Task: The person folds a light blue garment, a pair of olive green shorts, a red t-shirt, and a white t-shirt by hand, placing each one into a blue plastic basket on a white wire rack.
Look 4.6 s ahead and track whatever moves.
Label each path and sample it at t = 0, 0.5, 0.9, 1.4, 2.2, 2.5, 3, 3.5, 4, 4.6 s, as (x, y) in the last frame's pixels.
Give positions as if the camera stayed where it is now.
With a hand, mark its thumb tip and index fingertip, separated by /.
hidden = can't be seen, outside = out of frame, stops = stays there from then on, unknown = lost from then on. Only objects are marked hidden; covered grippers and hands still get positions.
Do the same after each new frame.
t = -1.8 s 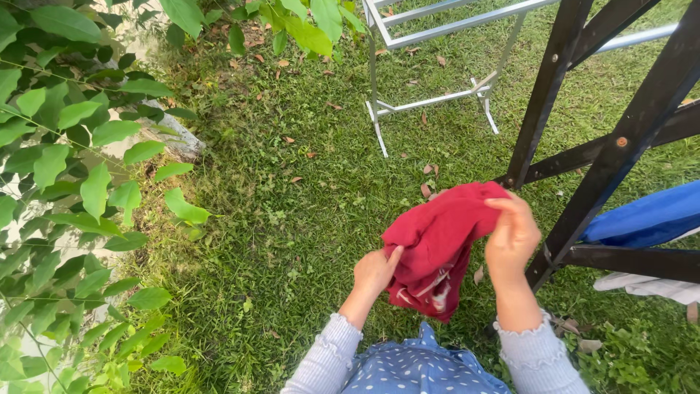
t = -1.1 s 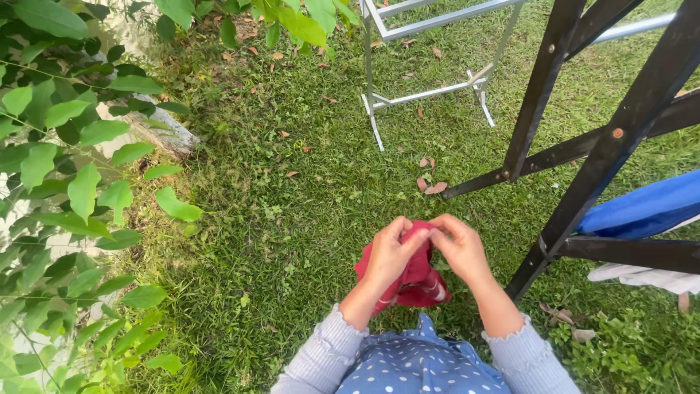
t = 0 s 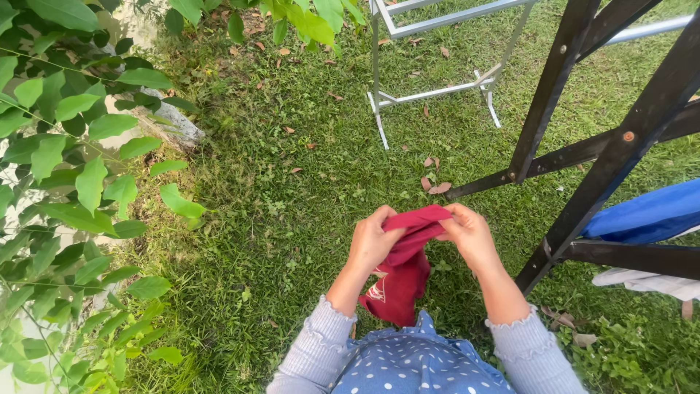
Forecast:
dark red printed t-shirt: (407, 254) (411, 247) (417, 248) (411, 244) (401, 249) (398, 251) (419, 241) (410, 259) (399, 247) (415, 244)
left hand: (401, 221)/(401, 220) (394, 212)/(403, 206) (405, 221)/(406, 202) (403, 229)/(385, 205) (382, 215)/(393, 212) (398, 223)/(400, 207) (391, 253)/(382, 225) (405, 226)/(403, 220) (383, 214)/(389, 203) (414, 218)/(414, 212)
right hand: (440, 213)/(432, 213) (425, 210)/(420, 214) (425, 208)/(433, 197) (439, 212)/(430, 212) (424, 223)/(426, 215) (415, 229)/(421, 226) (490, 187)/(476, 186) (442, 212)/(439, 212) (426, 228)/(424, 223) (442, 209)/(429, 202)

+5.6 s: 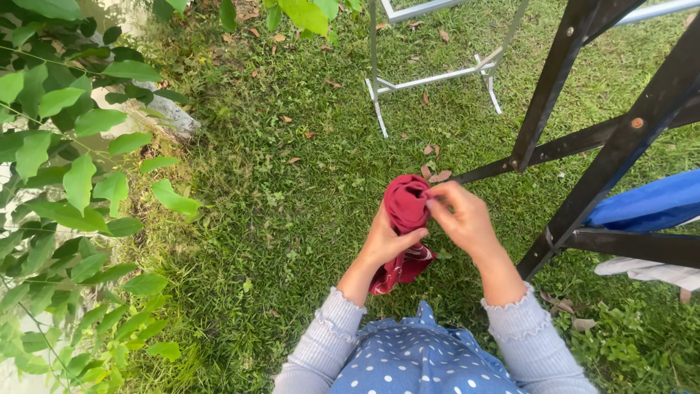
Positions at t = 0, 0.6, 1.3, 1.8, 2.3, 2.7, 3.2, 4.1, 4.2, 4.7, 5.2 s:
dark red printed t-shirt: (407, 223) (423, 223) (431, 174) (431, 208) (390, 243) (389, 220) (421, 245) (401, 255) (401, 250) (422, 239) (408, 242)
left hand: (422, 228)/(406, 188) (418, 218)/(414, 219) (419, 202)/(401, 158) (397, 210)/(400, 203) (375, 184)/(391, 183) (354, 194)/(349, 189) (397, 191)/(402, 200) (376, 203)/(376, 213) (374, 206)/(373, 214) (408, 207)/(407, 204) (412, 203)/(412, 205)
right hand: (428, 201)/(428, 190) (529, 179)/(525, 179) (423, 185)/(417, 169) (489, 141)/(475, 136) (405, 228)/(422, 208) (424, 190)/(423, 181) (432, 191)/(434, 181) (413, 233)/(406, 227) (419, 218)/(420, 216) (438, 213)/(435, 208) (422, 220)/(429, 208)

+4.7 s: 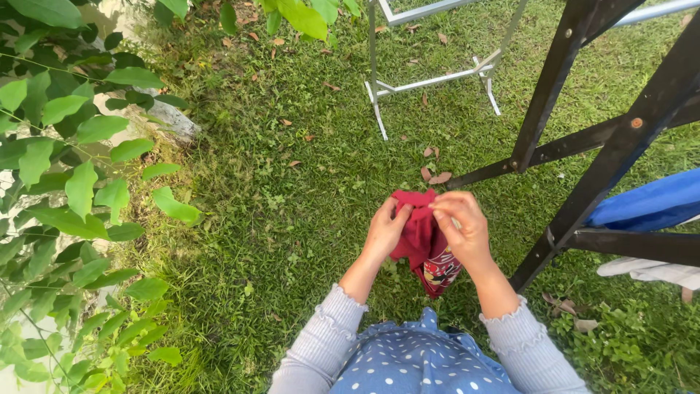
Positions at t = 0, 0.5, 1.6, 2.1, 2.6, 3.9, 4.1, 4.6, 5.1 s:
dark red printed t-shirt: (422, 239) (408, 241) (398, 235) (413, 243) (404, 247) (436, 237) (437, 226) (440, 223) (422, 240)
left hand: (409, 206)/(408, 203) (413, 202)/(413, 204) (371, 237)/(364, 216) (394, 227)/(406, 218) (384, 217)/(397, 208) (419, 267)/(408, 233) (390, 252)/(397, 234) (441, 234)/(430, 219) (415, 212)/(418, 209)
right hand: (439, 212)/(437, 208) (423, 219)/(430, 207) (426, 213)/(423, 203) (428, 210)/(431, 203) (430, 217)/(428, 205) (467, 178)/(471, 184) (522, 169)/(514, 183) (458, 180)/(462, 194) (439, 205)/(453, 204)

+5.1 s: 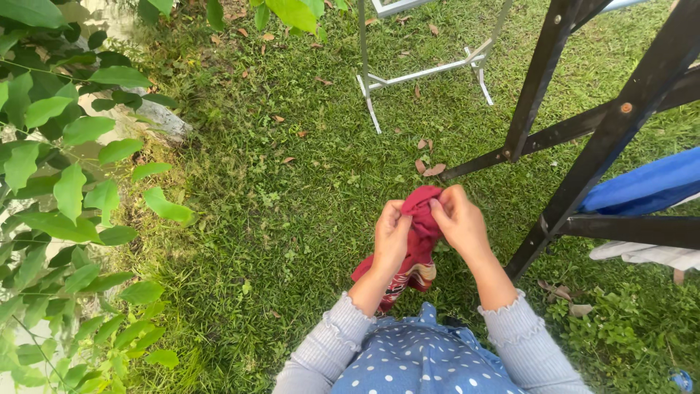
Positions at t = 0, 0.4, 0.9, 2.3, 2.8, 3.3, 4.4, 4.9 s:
dark red printed t-shirt: (417, 239) (411, 230) (414, 224) (415, 230) (411, 230) (407, 230) (409, 222) (385, 188)
left hand: (409, 211)/(412, 208) (406, 216)/(401, 197) (397, 202)/(412, 199) (407, 203)/(418, 197) (393, 202)/(404, 198) (409, 207)/(407, 189) (405, 207)/(417, 208) (366, 165)/(393, 174)
right hand: (433, 204)/(447, 202) (447, 197)/(450, 190) (442, 193)/(443, 188) (437, 203)/(437, 202) (428, 210)/(434, 204) (420, 208)/(428, 203) (446, 199)/(440, 179) (420, 223)/(418, 187)

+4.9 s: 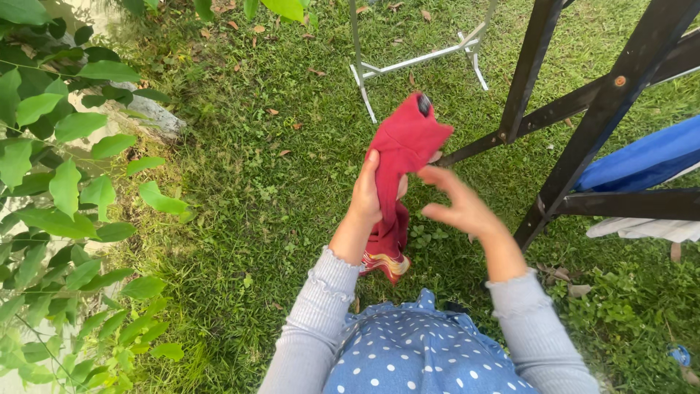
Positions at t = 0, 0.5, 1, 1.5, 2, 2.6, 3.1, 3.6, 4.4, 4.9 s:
dark red printed t-shirt: (394, 175) (404, 173) (415, 192) (418, 223) (441, 243) (439, 211) (433, 221) (435, 211) (435, 212) (433, 224)
left hand: (375, 151)/(403, 161) (404, 190)/(395, 167) (373, 163)/(388, 148) (358, 200)/(344, 205) (419, 227)/(432, 212) (382, 196)/(397, 173) (386, 200)/(387, 184) (414, 166)/(403, 162) (407, 239)/(407, 195) (388, 188)/(393, 175)
right hand: (428, 212)/(428, 174) (418, 171)/(414, 164) (431, 228)/(443, 207) (462, 214)/(452, 202) (501, 210)/(488, 201) (496, 196)/(489, 180) (510, 206)/(502, 188) (462, 175)/(476, 171) (447, 160)/(460, 152) (445, 174)/(464, 166)

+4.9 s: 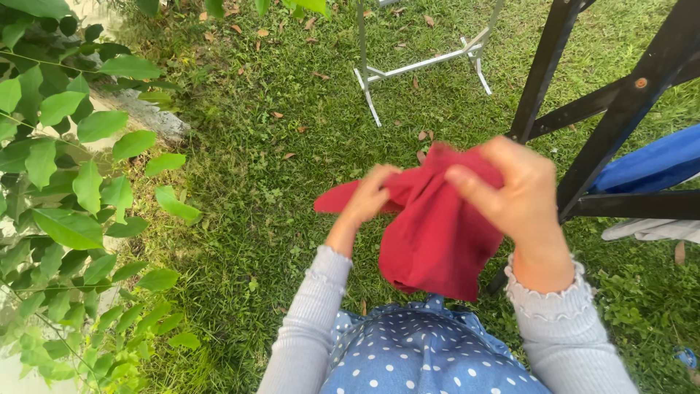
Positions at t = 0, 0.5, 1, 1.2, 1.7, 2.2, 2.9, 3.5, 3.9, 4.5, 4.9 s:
dark red printed t-shirt: (440, 224) (456, 201) (461, 194) (443, 259) (401, 238) (411, 216) (490, 49) (457, 122) (459, 111) (468, 67) (468, 67)
left hand: (395, 187)/(399, 173) (424, 214)/(422, 205) (410, 219)/(436, 229) (413, 281)/(435, 280) (316, 180)/(364, 175) (351, 133)/(385, 146) (364, 107)/(366, 95) (480, 109)/(475, 67) (469, 124)/(466, 81) (472, 252)/(507, 220) (422, 377)/(466, 377)
right hand: (453, 175)/(473, 166) (475, 124)/(491, 131) (508, 54)/(523, 64) (438, 151)/(448, 151) (426, 236)/(406, 234) (445, 213)/(421, 216) (542, 25)/(534, 33) (485, 110)/(484, 112) (493, 83)/(497, 86) (472, 281)/(483, 275) (444, 380)/(454, 374)

